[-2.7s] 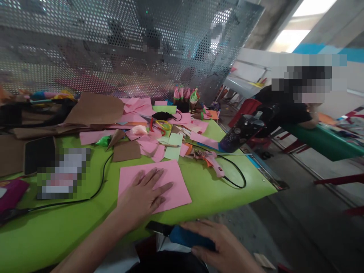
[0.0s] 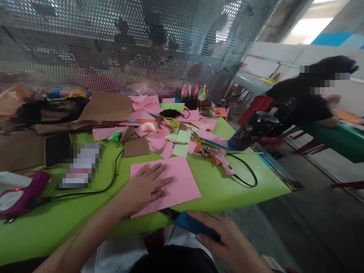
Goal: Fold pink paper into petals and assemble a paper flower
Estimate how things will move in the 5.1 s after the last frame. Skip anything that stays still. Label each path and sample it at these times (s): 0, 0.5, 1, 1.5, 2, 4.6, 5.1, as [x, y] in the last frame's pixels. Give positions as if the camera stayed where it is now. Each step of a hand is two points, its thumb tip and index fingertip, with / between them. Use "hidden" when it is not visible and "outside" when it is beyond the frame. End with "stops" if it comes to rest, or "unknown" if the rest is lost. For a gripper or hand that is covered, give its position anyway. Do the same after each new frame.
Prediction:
blue utility knife: [191, 224] [173, 226] [180, 207] [143, 128] [147, 134] stops
pink paper sheet with creases: [165, 185] [166, 183] [165, 185] [166, 185] [165, 185] hidden [140, 184]
flat pink paper sheet: hidden hidden hidden hidden hidden [143, 104] [146, 120]
left hand: [167, 194]/[176, 178] [168, 195]/[176, 177] [165, 188]/[171, 171] [148, 181]/[147, 168] [140, 175]/[142, 176] unknown
right hand: [197, 234]/[186, 213] [178, 237]/[166, 215] [184, 217]/[174, 196] [149, 136]/[142, 126] [152, 148]/[149, 146] [152, 118]/[143, 116] [143, 223]/[133, 199]

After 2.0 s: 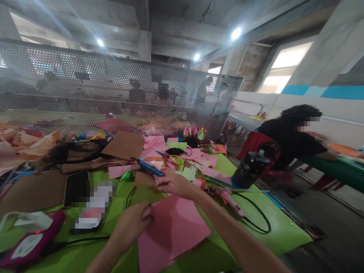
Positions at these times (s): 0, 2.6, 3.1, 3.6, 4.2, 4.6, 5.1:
pink paper sheet with creases: [172, 230] hidden [151, 227] [172, 237] [175, 246] [170, 229] [170, 228]
flat pink paper sheet: hidden [152, 147] [154, 160] stops
right hand: [160, 188]/[157, 185] [159, 158]/[152, 156] outside/[146, 244] [204, 251]/[186, 253] [213, 249]/[203, 246] [205, 234]/[206, 239] [203, 229]/[201, 229]

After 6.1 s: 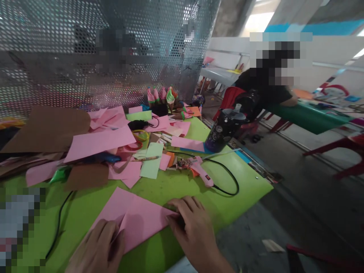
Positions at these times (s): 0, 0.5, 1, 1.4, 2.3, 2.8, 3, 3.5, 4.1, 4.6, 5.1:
pink paper sheet with creases: [131, 221] [131, 221] [132, 219] [132, 218] [123, 223] [123, 226] [122, 227] [125, 222] [120, 233] [113, 250] [121, 259]
right hand: [170, 215]/[168, 209] [172, 214]/[169, 205] [175, 212]/[169, 205] [177, 212]/[161, 204] [178, 213]/[160, 207] outside/[146, 245] [178, 251]/[165, 227] [182, 239]/[169, 220] [164, 270]/[152, 261] [137, 251]/[124, 236] outside/[127, 254]

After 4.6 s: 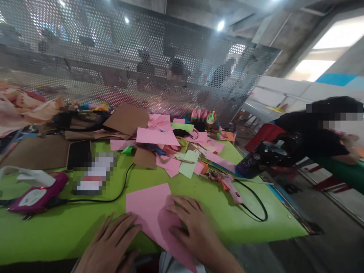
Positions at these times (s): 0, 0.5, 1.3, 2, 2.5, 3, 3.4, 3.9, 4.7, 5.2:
pink paper sheet with creases: [158, 216] [162, 225] [174, 217] [171, 227] [170, 222] [168, 209] stops
left hand: [134, 244]/[143, 224] [153, 259]/[158, 231] [154, 238]/[173, 229] [151, 228]/[168, 215] [145, 230]/[162, 219] [141, 236]/[156, 223] [141, 238]/[154, 213] [147, 242]/[158, 220] [177, 261]/[185, 225] [177, 259]/[182, 227]
right hand: [174, 225]/[167, 209] [173, 241]/[170, 222] [187, 247]/[181, 217] [206, 255]/[187, 225] [201, 232]/[190, 225] [193, 216]/[201, 227] [193, 214]/[196, 223] [192, 214]/[196, 222] [193, 215]/[197, 220] [189, 257]/[181, 232]

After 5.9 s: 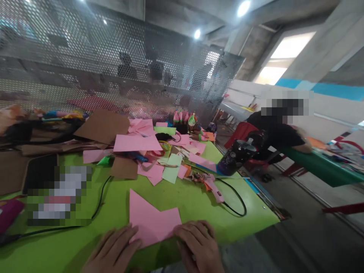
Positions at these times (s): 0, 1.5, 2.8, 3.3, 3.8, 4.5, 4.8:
blue utility knife: [140, 158] [140, 158] [140, 158] [133, 151] [159, 163] [213, 224] [208, 232]
pink paper sheet with creases: [151, 222] [153, 239] hidden hidden [147, 217] stops
right hand: [181, 238]/[173, 229] [186, 237]/[174, 233] [160, 164]/[152, 164] [141, 155]/[139, 153] [173, 171]/[169, 167] [222, 232]/[212, 218] [219, 241]/[209, 226]

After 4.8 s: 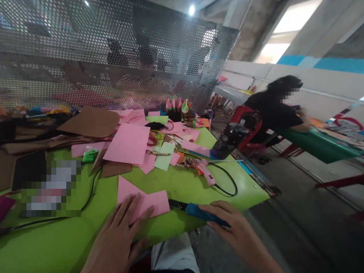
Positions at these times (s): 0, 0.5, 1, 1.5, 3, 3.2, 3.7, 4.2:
blue utility knife: [199, 212] [196, 217] [196, 220] [181, 227] [162, 236] [159, 236] [141, 245] [133, 144]
left hand: [142, 231]/[152, 208] [145, 235]/[152, 208] [148, 237]/[157, 210] [149, 237]/[156, 209] [128, 210]/[142, 199] [128, 210]/[142, 198] [127, 211]/[142, 196] [123, 210]/[139, 190]
right hand: [210, 219]/[200, 208] [210, 223]/[200, 213] [209, 226]/[198, 217] [199, 237]/[186, 224] [175, 245]/[163, 230] [172, 247]/[159, 230] [162, 254]/[146, 241] [142, 149]/[136, 140]

